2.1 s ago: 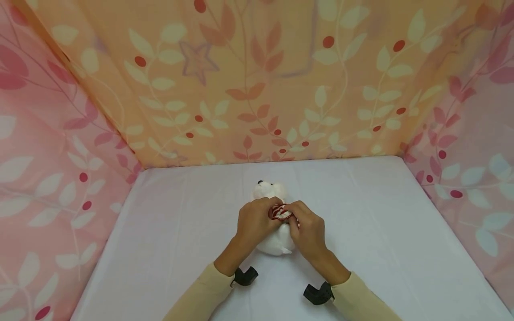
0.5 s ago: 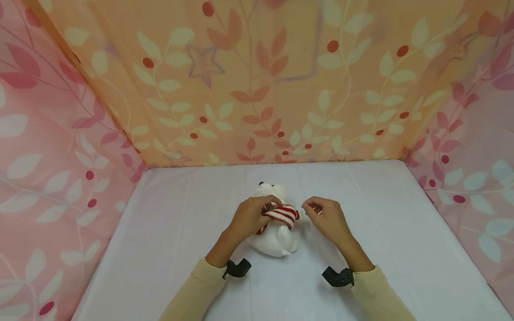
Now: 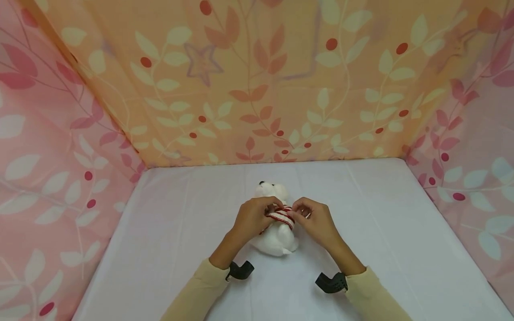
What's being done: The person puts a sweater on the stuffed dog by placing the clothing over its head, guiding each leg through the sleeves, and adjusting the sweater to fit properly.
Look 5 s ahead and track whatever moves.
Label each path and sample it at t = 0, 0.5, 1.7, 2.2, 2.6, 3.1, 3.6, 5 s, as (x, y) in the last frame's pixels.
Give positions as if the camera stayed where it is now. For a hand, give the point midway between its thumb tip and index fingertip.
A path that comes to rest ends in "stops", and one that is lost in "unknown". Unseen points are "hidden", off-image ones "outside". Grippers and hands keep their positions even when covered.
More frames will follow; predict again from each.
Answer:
white stuffed dog: (276, 226) (276, 227) (280, 228) (281, 227) (281, 227) (280, 226) (280, 221) (282, 217)
red and white striped sweater: (280, 216) (280, 216) (279, 217) (289, 219) (290, 219) (289, 214) (291, 209) (290, 201)
left hand: (280, 215) (280, 215) (282, 215) (282, 221) (282, 220) (279, 219) (286, 212) (286, 200)
right hand: (289, 214) (285, 216) (281, 219) (305, 200) (305, 219) (289, 218) (290, 208) (291, 205)

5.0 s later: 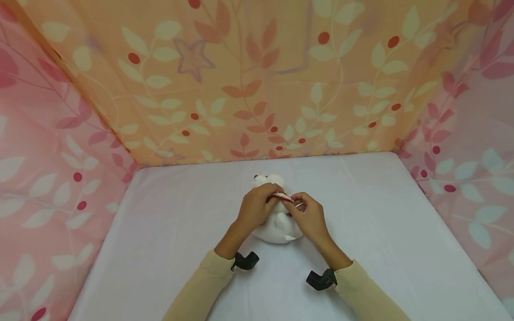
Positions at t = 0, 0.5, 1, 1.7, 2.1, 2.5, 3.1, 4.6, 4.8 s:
red and white striped sweater: (285, 198) (291, 201) (288, 202) (291, 205) stops
left hand: (281, 197) (288, 205) (283, 208) (284, 213) stops
right hand: (286, 202) (295, 202) (293, 203) (296, 203) (297, 206) (294, 205) (294, 207) (298, 205) (301, 204)

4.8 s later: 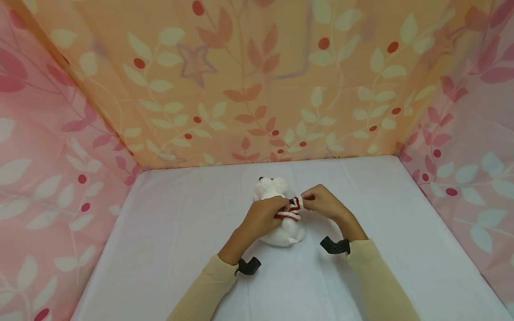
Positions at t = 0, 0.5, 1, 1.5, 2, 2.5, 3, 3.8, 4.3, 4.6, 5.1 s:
red and white striped sweater: (290, 210) (289, 211) (286, 212) (279, 211) (277, 206) (286, 207) (288, 209) (281, 206) (284, 206) (287, 207) (283, 209)
left hand: (282, 216) (283, 217) (279, 215) (268, 205) (254, 199) (283, 208) (286, 211) (268, 204) (275, 209) (280, 210) (281, 210)

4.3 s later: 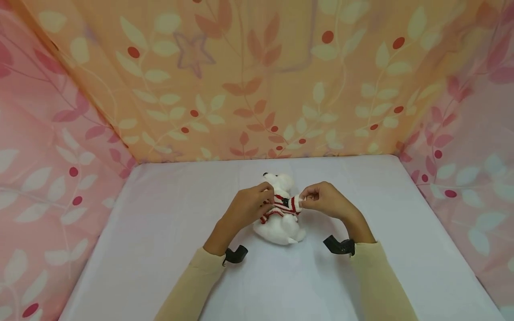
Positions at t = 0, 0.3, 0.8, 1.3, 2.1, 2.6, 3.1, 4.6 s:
left hand: (272, 208) (278, 208) (279, 208) (279, 208) (279, 199) (265, 190) (278, 209) (265, 210)
right hand: (300, 205) (301, 203) (298, 208) (293, 210) (295, 209) (291, 208) (290, 209) (290, 202)

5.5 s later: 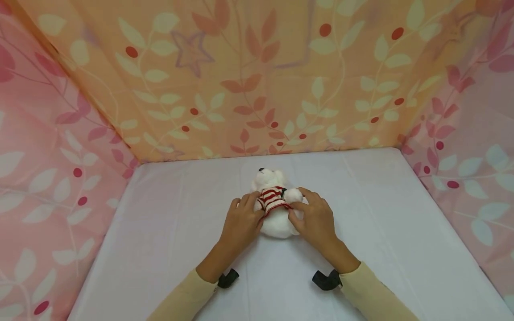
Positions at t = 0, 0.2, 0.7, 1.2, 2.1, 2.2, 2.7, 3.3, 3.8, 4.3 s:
white stuffed dog: (275, 206) (276, 206) (279, 204) (275, 205) (275, 204) (276, 204) (277, 203) (276, 202) (273, 183) (272, 173)
red and white striped sweater: (273, 199) (274, 199) (279, 197) (276, 199) (275, 200) (277, 199) (277, 199) (276, 197) (273, 189) (273, 188)
left hand: (262, 216) (256, 217) (255, 206) (265, 209) (257, 195) (255, 192) (260, 195) (259, 189) (258, 177) (260, 175)
right hand: (291, 210) (293, 210) (295, 210) (294, 209) (300, 212) (303, 202) (291, 194) (293, 190) (288, 175) (289, 171)

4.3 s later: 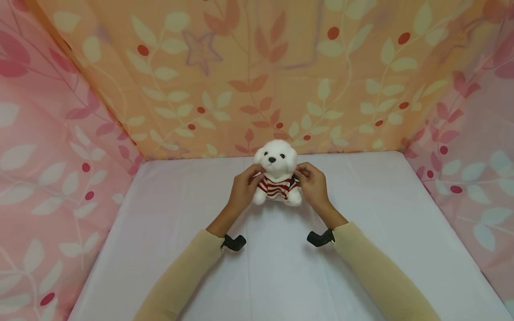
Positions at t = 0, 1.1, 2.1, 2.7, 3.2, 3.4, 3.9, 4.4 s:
white stuffed dog: (277, 173) (276, 208) (277, 208) (277, 210) (278, 204) (279, 203) (280, 204) (275, 202)
red and white striped sweater: (277, 187) (259, 221) (261, 222) (270, 191) (263, 219) (262, 219) (267, 220) hidden
left hand: (264, 174) (260, 207) (263, 198) (260, 204) (262, 208) stops
right hand: (293, 171) (289, 204) (288, 192) (293, 199) (294, 201) (296, 199) (300, 207) (292, 212)

